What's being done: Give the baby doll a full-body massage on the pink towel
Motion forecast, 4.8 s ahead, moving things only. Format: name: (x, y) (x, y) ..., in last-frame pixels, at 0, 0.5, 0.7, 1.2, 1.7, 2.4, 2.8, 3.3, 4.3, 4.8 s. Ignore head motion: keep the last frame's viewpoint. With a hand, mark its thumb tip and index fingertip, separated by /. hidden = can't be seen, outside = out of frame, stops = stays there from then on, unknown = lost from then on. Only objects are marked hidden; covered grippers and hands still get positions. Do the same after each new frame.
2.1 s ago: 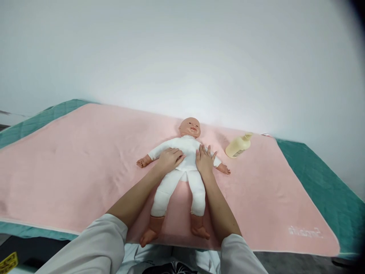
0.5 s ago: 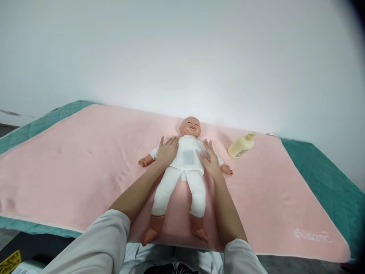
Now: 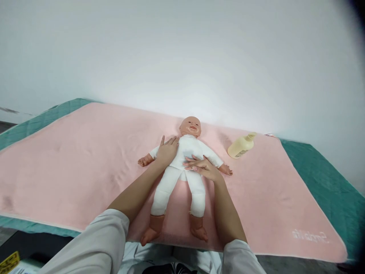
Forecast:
left hand: (177, 144)/(180, 138) (177, 145)/(180, 138) (178, 145)/(180, 138) (178, 145)/(180, 139) (190, 160)/(194, 160) (188, 156)/(192, 146) (180, 147)/(183, 139) stops
right hand: (192, 168)/(183, 170) (188, 165)/(181, 159) (189, 162)/(185, 150) (197, 154)/(198, 145) (199, 155)/(199, 147) unknown

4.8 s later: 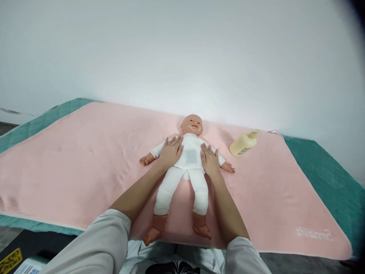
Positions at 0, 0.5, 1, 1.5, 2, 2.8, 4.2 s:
left hand: (182, 146)/(183, 138) (193, 164)/(197, 163) (192, 159)/(198, 152) (184, 148)/(186, 138) (179, 145)/(182, 138) stops
right hand: (202, 152)/(201, 145) (203, 153)/(201, 145) (202, 152)/(201, 145) (201, 152)/(200, 145) (199, 155)/(195, 145) (187, 163)/(182, 154) (198, 153)/(201, 145)

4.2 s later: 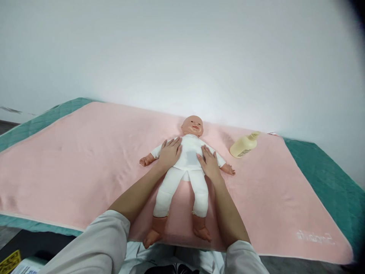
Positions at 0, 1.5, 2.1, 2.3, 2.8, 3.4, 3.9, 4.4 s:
left hand: (180, 146)/(182, 139) (140, 154)/(146, 155) (144, 160)/(142, 160) (145, 160)/(143, 161) (143, 160)/(142, 163) (136, 146)/(137, 150) (143, 141)/(143, 140) (141, 138)/(142, 138)
right hand: (198, 154)/(201, 146) (237, 179)/(230, 181) (236, 177)/(238, 172) (232, 174)/(238, 169) (234, 173)/(240, 169) (239, 156)/(241, 156) (234, 157)/(232, 160) (235, 157)/(232, 162)

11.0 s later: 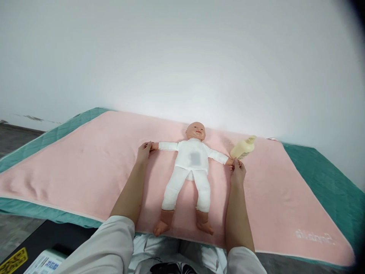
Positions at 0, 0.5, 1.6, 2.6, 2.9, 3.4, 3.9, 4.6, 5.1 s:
left hand: (151, 143)/(154, 144) (150, 142)/(153, 145) (152, 145)/(153, 146) (154, 148)/(152, 151) (166, 149)/(162, 145) (192, 167)/(193, 158) (192, 170)/(197, 160) (149, 148)/(152, 147) (149, 152)/(150, 150)
right hand: (236, 158)/(235, 160) (238, 158)/(236, 161) (238, 161)/(236, 161) (236, 161)/(236, 161) (235, 159)/(239, 155) (203, 169)/(201, 161) (199, 171)/(198, 163) (242, 165)/(238, 163) (238, 168)/(237, 167)

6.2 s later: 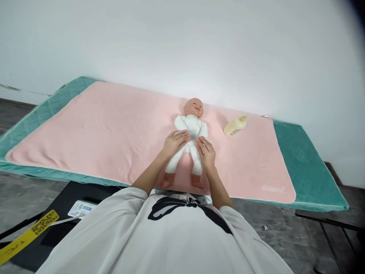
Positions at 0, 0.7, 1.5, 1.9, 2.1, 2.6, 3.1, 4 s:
left hand: (187, 141)/(190, 137) (188, 142)/(191, 138) (148, 125)/(151, 126) (149, 126)/(150, 127) (151, 127)/(149, 127) (177, 133)/(177, 127) (186, 140)/(190, 136) (154, 128)/(152, 125)
right hand: (198, 145)/(196, 140) (199, 145)/(197, 138) (226, 145)/(229, 141) (224, 143)/(228, 142) (226, 143)/(230, 140) (208, 140)/(208, 135) (195, 144)/(194, 137) (223, 142)/(225, 137)

